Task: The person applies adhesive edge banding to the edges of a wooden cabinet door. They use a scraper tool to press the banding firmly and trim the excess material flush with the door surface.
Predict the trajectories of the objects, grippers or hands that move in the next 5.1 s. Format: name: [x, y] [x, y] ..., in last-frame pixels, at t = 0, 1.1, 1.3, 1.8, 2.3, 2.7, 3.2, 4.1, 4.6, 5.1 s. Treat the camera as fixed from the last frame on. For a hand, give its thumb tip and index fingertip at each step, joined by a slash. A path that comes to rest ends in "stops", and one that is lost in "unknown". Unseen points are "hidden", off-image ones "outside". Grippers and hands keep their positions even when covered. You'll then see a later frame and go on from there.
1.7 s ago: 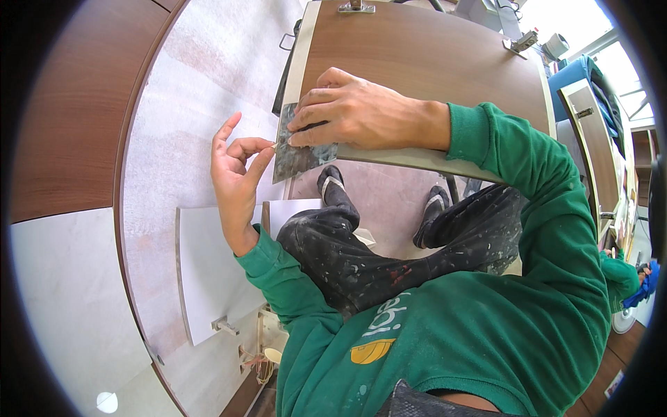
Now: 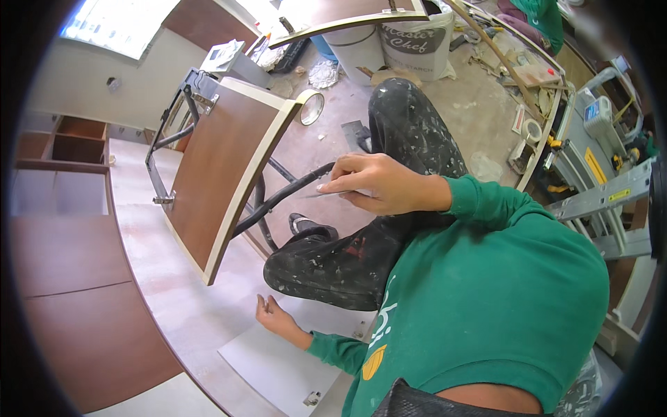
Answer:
paint-stained metal scraper blade: [331, 193] [272, 163] [270, 145] [277, 125] [284, 126] [285, 125] [286, 125] [288, 122] stops
roll of cream tape: [310, 106] [310, 106] [310, 106] [318, 95] [316, 88] [312, 82] [314, 80] stops
left hand: [265, 298]/[260, 297] [261, 187]/[251, 179] [247, 153]/[239, 137] [278, 124]/[253, 115] [289, 122]/[265, 110] [290, 119]/[267, 111] stops
right hand: [348, 195]/[323, 191] [317, 192]/[287, 173] [294, 94]/[286, 89] [305, 105]/[305, 106] [300, 106]/[306, 105] [298, 105]/[305, 104] [300, 108]/[312, 99] [303, 105]/[305, 103] [300, 102]/[301, 101] [301, 103]/[297, 99]

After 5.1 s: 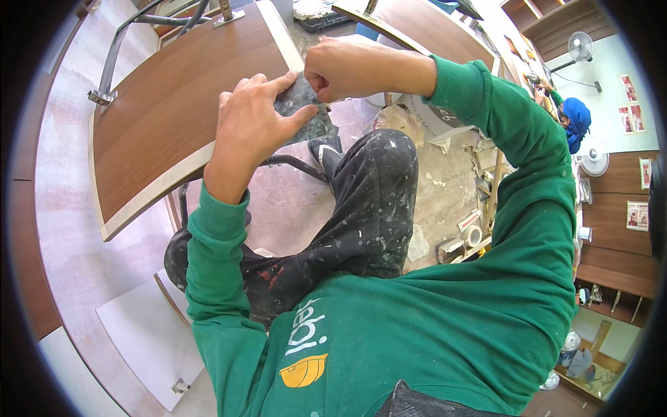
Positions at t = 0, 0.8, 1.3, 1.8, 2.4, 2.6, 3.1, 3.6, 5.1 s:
brown wooden cabinet door with hinges: [192, 104] [192, 104] [192, 104] [192, 104] [192, 104] [192, 104] [192, 104] [192, 104] [137, 62]
paint-stained metal scraper blade: [303, 108] [304, 107] [305, 106] [306, 106] [304, 108] [304, 106] [322, 157] [266, 247] [260, 303]
roll of cream tape: [373, 89] [376, 87] [380, 84] [380, 82] [379, 175] [377, 203] [373, 257] [371, 266] [368, 264]
left hand: [311, 110]/[289, 78] [312, 109]/[290, 79] [315, 106]/[291, 75] [317, 107]/[293, 74] [312, 108]/[291, 79] [315, 109]/[292, 73] [332, 163]/[320, 96] [281, 247]/[253, 205] [60, 210]/[65, 182]
right hand: [330, 98]/[327, 90] [336, 104]/[335, 93] [336, 99]/[334, 85] [337, 102]/[338, 98] [338, 113]/[339, 107] [383, 193]/[379, 187] [351, 284]/[342, 268] [365, 305]/[339, 285] outside

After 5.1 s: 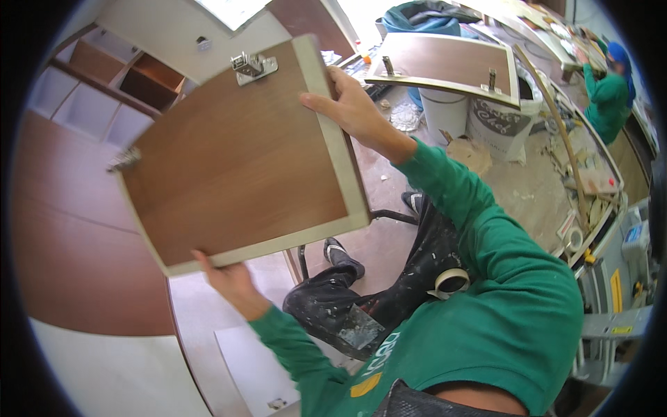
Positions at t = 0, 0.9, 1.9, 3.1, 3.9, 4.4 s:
brown wooden cabinet door with hinges: [242, 162] [286, 181] [311, 180] [301, 194] stops
roll of cream tape: [451, 283] [451, 283] hidden [445, 269] [418, 225] [422, 219]
left hand: [196, 249]/[199, 235] [282, 102]/[265, 121] [304, 133]/[284, 121] [319, 260]/[295, 238] [346, 233]/[326, 212] [285, 252]/[274, 235]
right hand: [302, 102]/[303, 78] [293, 243]/[280, 232] [301, 245]/[291, 245] [467, 287]/[463, 284] [439, 247]/[439, 239] [445, 239]/[442, 232]

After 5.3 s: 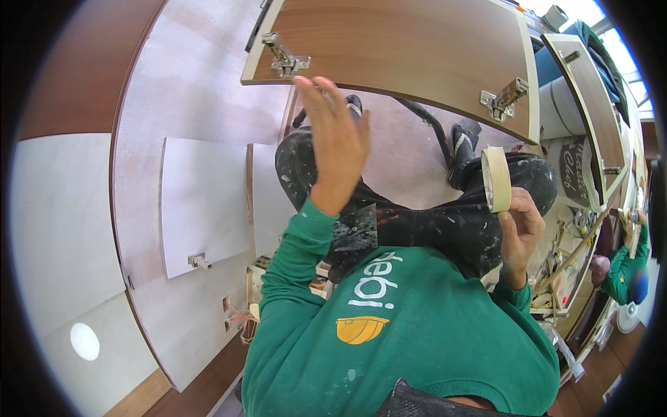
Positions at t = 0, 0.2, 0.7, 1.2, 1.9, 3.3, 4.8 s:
roll of cream tape: [496, 179] [486, 179] [442, 154] [401, 144] [422, 111] hidden hidden
left hand: [369, 113]/[327, 74] [412, 154]/[408, 114] [389, 157]/[383, 121] [343, 130]/[349, 121] [258, 84]/[257, 85] [246, 70]/[241, 78] [247, 71]/[219, 66]
right hand: [499, 214]/[502, 204] [492, 214]/[494, 204] [469, 191]/[467, 178] [435, 182]/[434, 166] [403, 121]/[383, 67] [372, 80]/[369, 78] [365, 77]/[368, 72]

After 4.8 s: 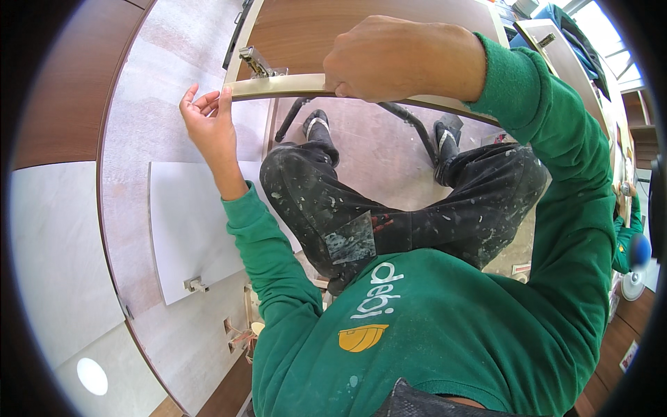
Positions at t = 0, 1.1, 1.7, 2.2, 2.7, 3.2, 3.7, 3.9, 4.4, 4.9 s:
left hand: [227, 89]/[198, 86] [243, 121]/[238, 80] [246, 120]/[237, 82] [278, 117]/[271, 84] [282, 121]/[279, 87] [283, 122]/[283, 86] [302, 118]/[298, 83] [318, 116]/[316, 80] [248, 114]/[244, 78] [319, 109]/[318, 81]
right hand: [346, 84]/[348, 79] [344, 84]/[340, 80] [357, 87]/[362, 85] [360, 88]/[364, 86] [364, 83]/[369, 89] [367, 86]/[373, 87] [359, 87]/[362, 85] [351, 84]/[352, 80] [350, 85]/[357, 81] [351, 83]/[359, 79]

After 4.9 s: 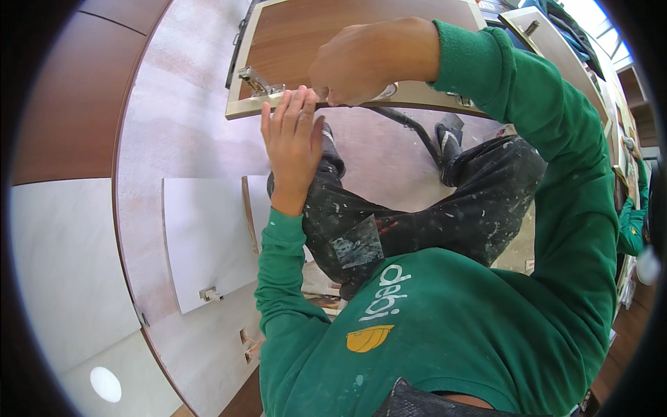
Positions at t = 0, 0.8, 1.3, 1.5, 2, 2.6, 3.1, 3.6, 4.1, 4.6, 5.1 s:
roll of cream tape: [377, 90] [430, 85] hidden hidden hidden hidden hidden hidden hidden hidden [459, 103]
left hand: [318, 120]/[314, 94] [307, 113]/[308, 95] [305, 113]/[306, 96] [307, 113]/[306, 97] [305, 115]/[306, 99] [305, 115]/[307, 100] [307, 114]/[306, 99] [308, 113]/[308, 98] [306, 115]/[306, 100] [354, 117]/[351, 91] [378, 109]/[384, 89]
right hand: [343, 93]/[350, 88] [424, 85]/[396, 67] [457, 104]/[456, 104] [459, 100]/[466, 94] [447, 99]/[459, 94] [463, 98]/[476, 94] [461, 115]/[470, 104] [463, 105]/[470, 98] [463, 103]/[476, 99] [454, 102]/[463, 98] [448, 122]/[429, 78]

